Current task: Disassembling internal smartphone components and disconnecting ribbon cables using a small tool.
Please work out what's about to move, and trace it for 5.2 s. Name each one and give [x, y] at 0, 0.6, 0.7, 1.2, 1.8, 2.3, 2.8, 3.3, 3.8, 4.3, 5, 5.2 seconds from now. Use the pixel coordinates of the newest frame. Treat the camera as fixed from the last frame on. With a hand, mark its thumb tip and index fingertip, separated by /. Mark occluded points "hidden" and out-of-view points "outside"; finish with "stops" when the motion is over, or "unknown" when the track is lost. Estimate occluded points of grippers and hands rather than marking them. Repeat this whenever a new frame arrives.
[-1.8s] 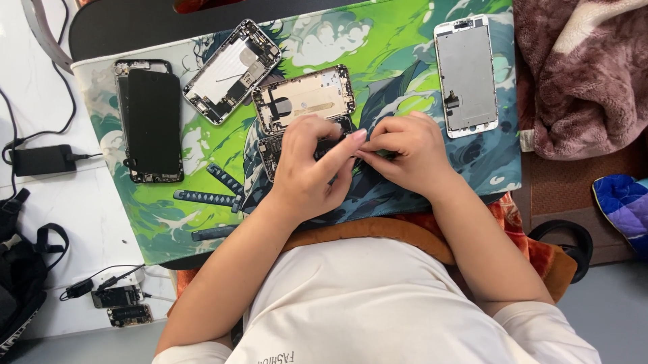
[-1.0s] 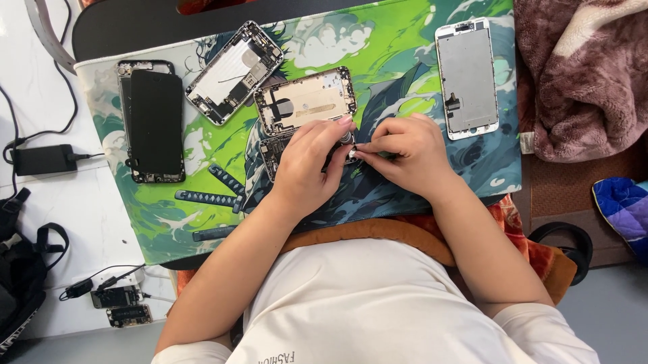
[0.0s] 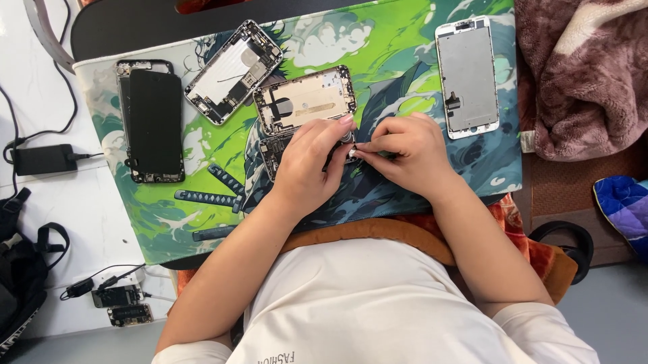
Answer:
left hand: [347, 141]/[351, 114] [348, 141]/[350, 114] [349, 141]/[350, 114] [348, 140]/[350, 114] [350, 143]/[349, 115] [355, 149]/[343, 124] [353, 143]/[344, 118] [349, 142]/[337, 117] [352, 141]/[351, 113] [352, 156]/[372, 134] [352, 145]/[362, 118] [348, 141]/[347, 114]

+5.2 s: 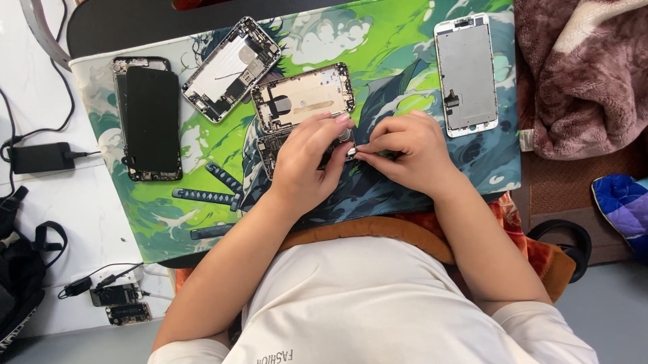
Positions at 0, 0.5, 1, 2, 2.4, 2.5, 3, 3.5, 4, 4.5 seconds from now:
small gray precision screwdriver: [343, 134] [330, 135] [342, 142] [337, 142] [335, 142] [342, 143] [339, 152] hidden hidden hidden
left hand: [347, 140]/[347, 112] [341, 144]/[323, 117] [346, 147]/[345, 121] [345, 161]/[362, 136] [342, 149]/[337, 122] [347, 150]/[340, 122] [344, 156]/[342, 133] [347, 169]/[363, 155] [336, 174]/[366, 154] [345, 179]/[367, 153]

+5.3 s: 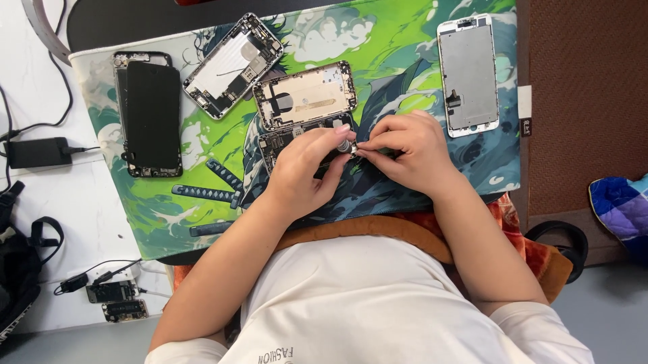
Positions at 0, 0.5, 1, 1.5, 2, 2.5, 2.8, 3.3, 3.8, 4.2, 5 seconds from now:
small gray precision screwdriver: [344, 147] [347, 146] hidden hidden hidden [344, 149] [345, 151] [342, 148] [339, 148] [331, 137] [335, 133]
left hand: [347, 152]/[349, 124] [349, 152]/[353, 124] [352, 155]/[370, 139] [352, 157]/[372, 143] [354, 154]/[357, 136] [355, 152]/[352, 129] [356, 153]/[354, 130] [354, 152]/[349, 129] [352, 151]/[332, 134] [342, 140]/[329, 121] [335, 159]/[364, 130]

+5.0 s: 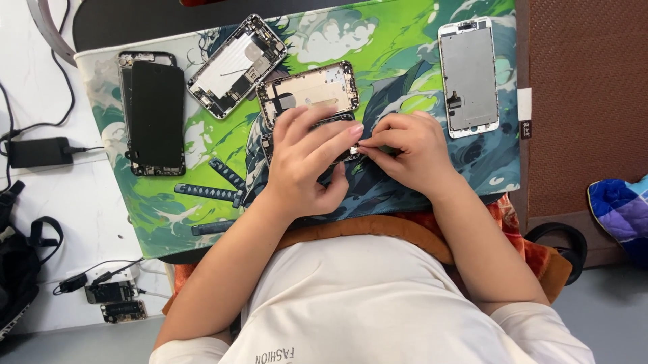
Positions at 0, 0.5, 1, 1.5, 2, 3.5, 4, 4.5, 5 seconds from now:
small gray precision screwdriver: [337, 133] [339, 131] [342, 132] [338, 137] [294, 126] [243, 101] [256, 95] [279, 86] [296, 91]
left hand: [336, 158]/[365, 129] [341, 137]/[343, 110] [345, 135]/[349, 110] [345, 144]/[336, 118] [306, 136]/[260, 109] [263, 108]/[198, 80] [269, 102]/[216, 74] [294, 100]/[259, 67] [307, 103]/[279, 79]
right hand: [366, 143]/[365, 146] [364, 143]/[365, 146] [354, 161]/[358, 168] [360, 146]/[361, 152] [362, 136]/[357, 141] [311, 103]/[315, 100] [351, 56]/[351, 90] [350, 61]/[355, 86] [344, 76]/[341, 80]

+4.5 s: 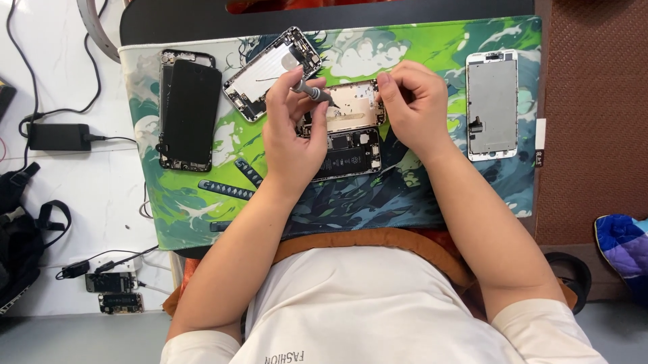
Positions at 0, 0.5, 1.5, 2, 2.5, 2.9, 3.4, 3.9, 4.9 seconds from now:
small gray precision screwdriver: [315, 93] [329, 99] [338, 112] [343, 120] [329, 124] [339, 125] [342, 124] [346, 125] hidden
left hand: [325, 108]/[301, 74] [336, 112]/[318, 86] [345, 124]/[369, 106] [345, 124]/[342, 98] [338, 129]/[322, 102] [347, 129]/[339, 105] [348, 130]/[344, 103] [354, 132]/[347, 104] [381, 144]/[384, 124]
right hand: [380, 78]/[381, 100] [372, 90]/[369, 94] [354, 114]/[364, 124] [348, 123]/[352, 122] [414, 127]/[405, 140] [390, 133]/[390, 137] [390, 137]/[389, 137] stops

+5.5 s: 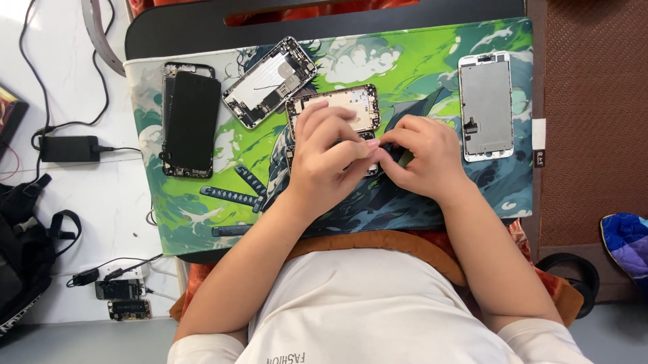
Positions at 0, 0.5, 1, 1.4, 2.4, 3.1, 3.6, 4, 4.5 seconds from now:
small gray precision screwdriver: hidden hidden hidden [309, 102] [340, 116] [378, 146] [331, 121] [333, 125] [334, 127]
left hand: [383, 144]/[375, 146] [373, 141]/[372, 145] [368, 145]/[374, 139] [321, 115]/[291, 78] [351, 127]/[328, 95] [371, 149]/[399, 139] [336, 130]/[323, 99] [338, 132]/[331, 102] [339, 134]/[339, 105]
right hand: [380, 145]/[380, 144] [380, 144]/[380, 142] [379, 145]/[378, 144] [377, 144]/[376, 143] [371, 140]/[369, 129] [378, 136]/[381, 147] [370, 148]/[373, 129] [373, 142]/[377, 136] [373, 144]/[378, 140]

